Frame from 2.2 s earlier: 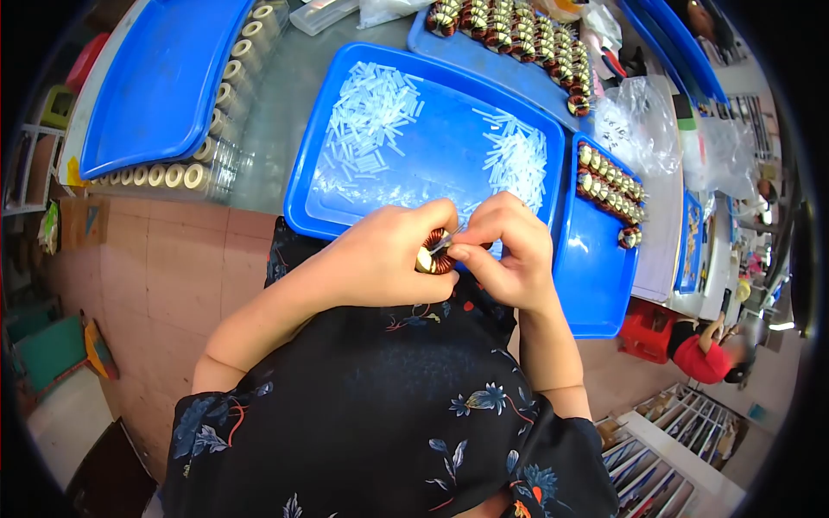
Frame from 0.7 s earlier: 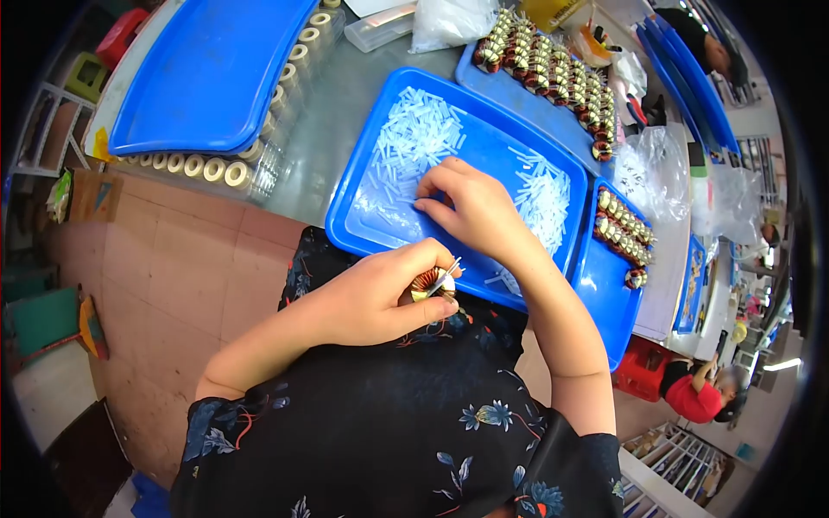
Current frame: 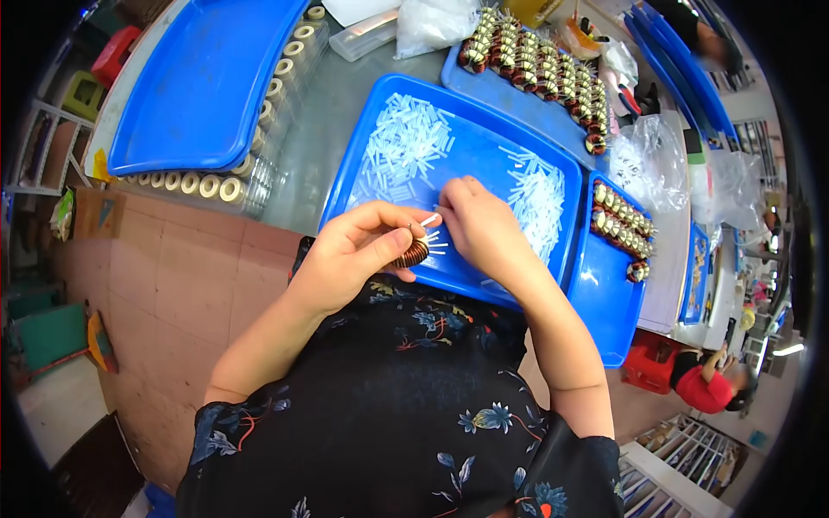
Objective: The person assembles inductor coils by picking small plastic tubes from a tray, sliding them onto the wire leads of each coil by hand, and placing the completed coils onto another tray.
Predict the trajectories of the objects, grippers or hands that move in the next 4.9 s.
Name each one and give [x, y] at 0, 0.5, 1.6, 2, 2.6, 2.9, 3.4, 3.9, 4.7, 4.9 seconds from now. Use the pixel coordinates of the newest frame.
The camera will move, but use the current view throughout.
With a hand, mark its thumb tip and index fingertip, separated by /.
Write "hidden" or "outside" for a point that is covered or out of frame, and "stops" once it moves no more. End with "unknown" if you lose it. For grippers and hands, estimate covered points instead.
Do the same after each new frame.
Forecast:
copper-wound toroidal inductor coil: [411, 251] [449, 262] [444, 271] [443, 266] [462, 268] [461, 277] [456, 276] [451, 266] [467, 264] [467, 262]
small translucent plastic tube: [430, 218] [470, 226] [461, 242] [456, 258] [471, 262] [471, 271] [464, 272] [463, 281] [475, 284] [473, 282]
left hand: [406, 232]/[420, 229] [447, 230]/[461, 244] [451, 243]/[462, 258] [466, 288]/[469, 255] [468, 284]/[483, 241] [471, 288]/[472, 256] [471, 284]/[466, 259] [470, 292]/[472, 251] [466, 284]/[472, 243] [464, 282]/[475, 241]
right hand: [444, 210]/[449, 200] [482, 219]/[477, 200] [470, 237]/[469, 225] [479, 251]/[481, 243] [483, 287]/[485, 278] [483, 287]/[483, 275] [481, 285]/[476, 280] [493, 280]/[506, 234] [479, 285]/[485, 242] [480, 285]/[486, 245]

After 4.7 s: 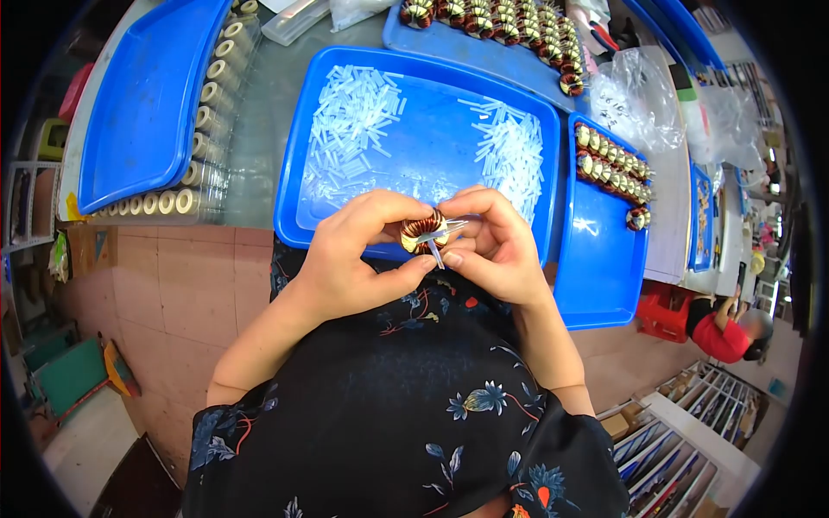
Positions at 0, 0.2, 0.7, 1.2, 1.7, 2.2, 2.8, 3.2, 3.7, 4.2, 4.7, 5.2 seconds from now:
copper-wound toroidal inductor coil: [424, 234] [425, 232] [428, 230] [415, 200] [425, 204] [423, 214] [410, 198] [429, 199] [423, 220] [434, 219] [410, 207] [423, 228]
small translucent plastic tube: [437, 255] [435, 253] [438, 251] [431, 211] hidden hidden hidden hidden hidden hidden hidden hidden
left hand: [426, 256]/[423, 209] [424, 254]/[426, 207] [421, 243]/[429, 204] [423, 221]/[407, 178] [435, 223]/[423, 180] [435, 234]/[425, 193] [387, 173]/[431, 174] [463, 232]/[443, 167] [454, 237]/[436, 193] [424, 226]/[433, 197] [432, 220]/[420, 186] [441, 248]/[435, 218]
right hand: [443, 255]/[443, 206] [445, 255]/[445, 209] [440, 245]/[448, 210] [440, 232]/[455, 190] [444, 217]/[453, 210] [442, 182]/[448, 174] [445, 189]/[448, 191] [454, 161]/[455, 186] [457, 218]/[463, 203] [443, 231]/[465, 222] [448, 225]/[460, 212] [452, 231]/[455, 221]

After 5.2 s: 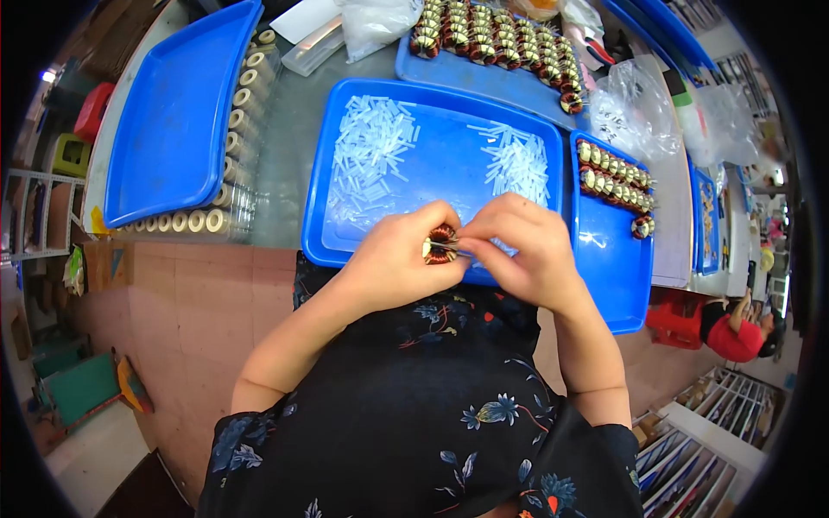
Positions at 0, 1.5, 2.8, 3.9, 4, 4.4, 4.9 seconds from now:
copper-wound toroidal inductor coil: [440, 245] [399, 257] [425, 266] [426, 261] [430, 265] [433, 269] [426, 261]
small translucent plastic tube: hidden hidden [453, 227] [439, 258] [445, 266] [434, 263] hidden
left hand: [458, 262]/[451, 236] [405, 230]/[416, 234] [435, 227]/[445, 248] [444, 270]/[434, 242] [446, 274]/[436, 245] [443, 278]/[437, 247] [437, 269]/[434, 230]
right hand: [467, 246]/[469, 236] [475, 225]/[478, 215] [465, 220]/[462, 206] [463, 257]/[461, 243] [465, 256]/[466, 237] [453, 262]/[451, 239] [440, 252]/[433, 218]

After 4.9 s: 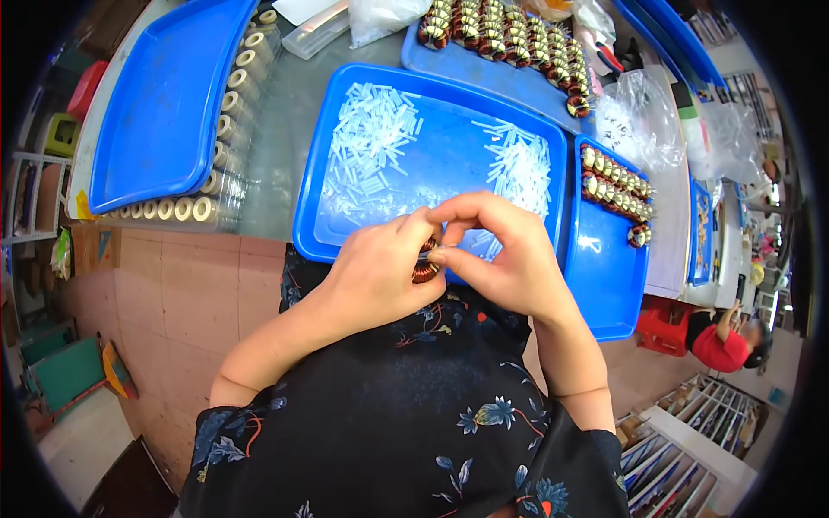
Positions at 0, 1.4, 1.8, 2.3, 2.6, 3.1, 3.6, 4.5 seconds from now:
copper-wound toroidal inductor coil: [425, 262] [458, 239] [440, 218] [447, 228] [445, 232] [448, 219] [432, 266] [412, 291]
left hand: [435, 271]/[435, 230] [442, 253]/[462, 219] [430, 224]/[437, 193] [438, 227]/[442, 208] [437, 220]/[436, 215] [457, 242]/[452, 194] [452, 292]/[446, 253] [428, 335]/[437, 292]
right hand: [442, 255]/[437, 219] [460, 253]/[460, 210] [459, 237]/[452, 194] [441, 242]/[432, 223] [432, 254]/[439, 225] [454, 224]/[427, 212] [471, 267]/[460, 249] [460, 312]/[443, 286]

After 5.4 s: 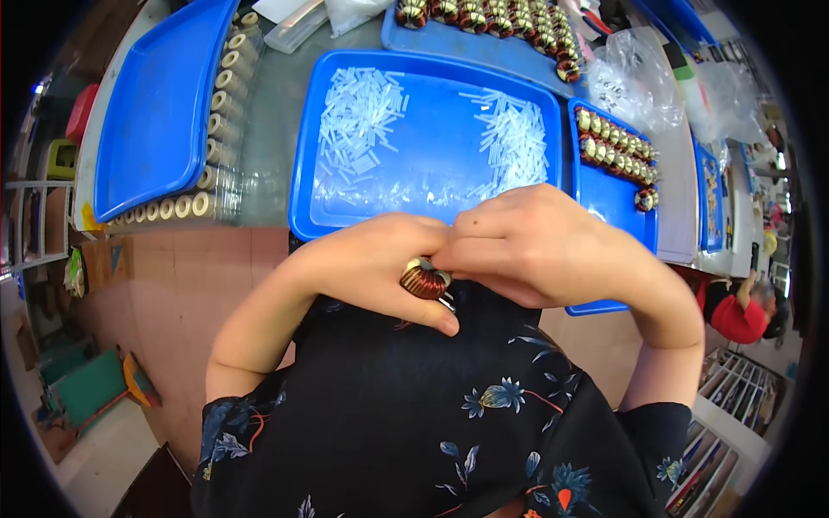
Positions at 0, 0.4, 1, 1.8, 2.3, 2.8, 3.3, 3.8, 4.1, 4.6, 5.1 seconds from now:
copper-wound toroidal inductor coil: [425, 278] [423, 253] [419, 287] [410, 245] [381, 228] [396, 226] [416, 227] stops
small translucent plastic tube: hidden hidden hidden hidden hidden [483, 169] [440, 180] [435, 182] [435, 185] stops
left hand: [444, 329]/[445, 277] [451, 278]/[436, 233] [435, 307]/[439, 283] [429, 249]/[430, 235] [412, 231]/[408, 221] [400, 191]/[415, 200] [417, 192]/[434, 202] [415, 190]/[432, 201] [417, 189]/[433, 200] [421, 193]/[436, 204] [424, 194]/[435, 207]
right hand: [475, 276]/[464, 267] [468, 256]/[457, 239] [470, 295]/[459, 283] [496, 158]/[504, 145] [492, 160]/[501, 146] [484, 173]/[492, 160] [448, 167]/[448, 145] [444, 170]/[442, 150] [442, 174]/[442, 152] [441, 176]/[442, 156] [441, 182]/[443, 167]

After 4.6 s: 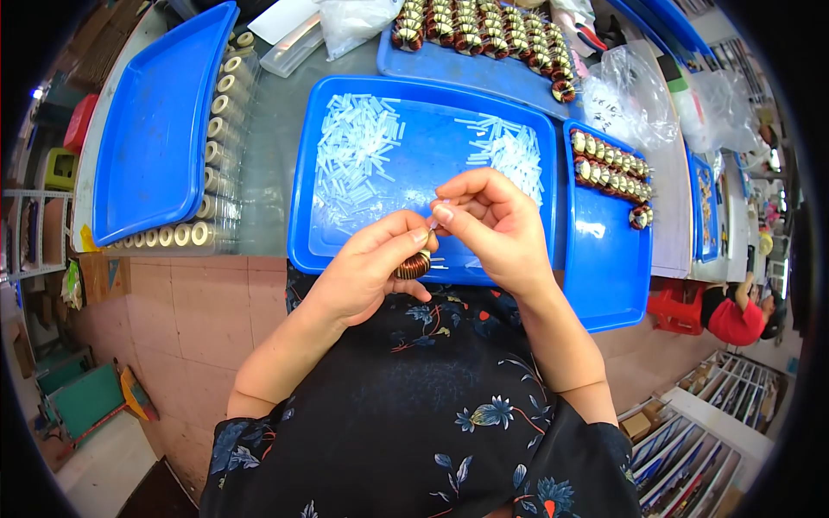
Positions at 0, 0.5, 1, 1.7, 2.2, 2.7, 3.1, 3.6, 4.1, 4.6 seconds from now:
copper-wound toroidal inductor coil: [412, 263] [411, 264] [412, 264] [416, 260] [419, 261] [414, 256] [434, 247] [451, 219] [444, 213] [428, 209]
small translucent plastic tube: [434, 223] [434, 228] [431, 233] [438, 252] [428, 259] hidden hidden hidden hidden hidden
left hand: [418, 229]/[433, 239] [421, 230]/[432, 242] [422, 229]/[433, 241] [444, 281]/[438, 212] [438, 271]/[448, 199] [435, 269]/[441, 197] [438, 253]/[458, 203] [436, 233]/[435, 217] [434, 237]/[436, 221] [416, 233]/[423, 217]
right hand: [438, 213]/[439, 193] [438, 220]/[439, 204] [439, 222]/[439, 209] [460, 251]/[448, 227] [448, 266]/[439, 247] [434, 270]/[422, 255] [454, 243]/[443, 208] [462, 224]/[447, 204] [455, 238]/[449, 194] [440, 234]/[435, 192]

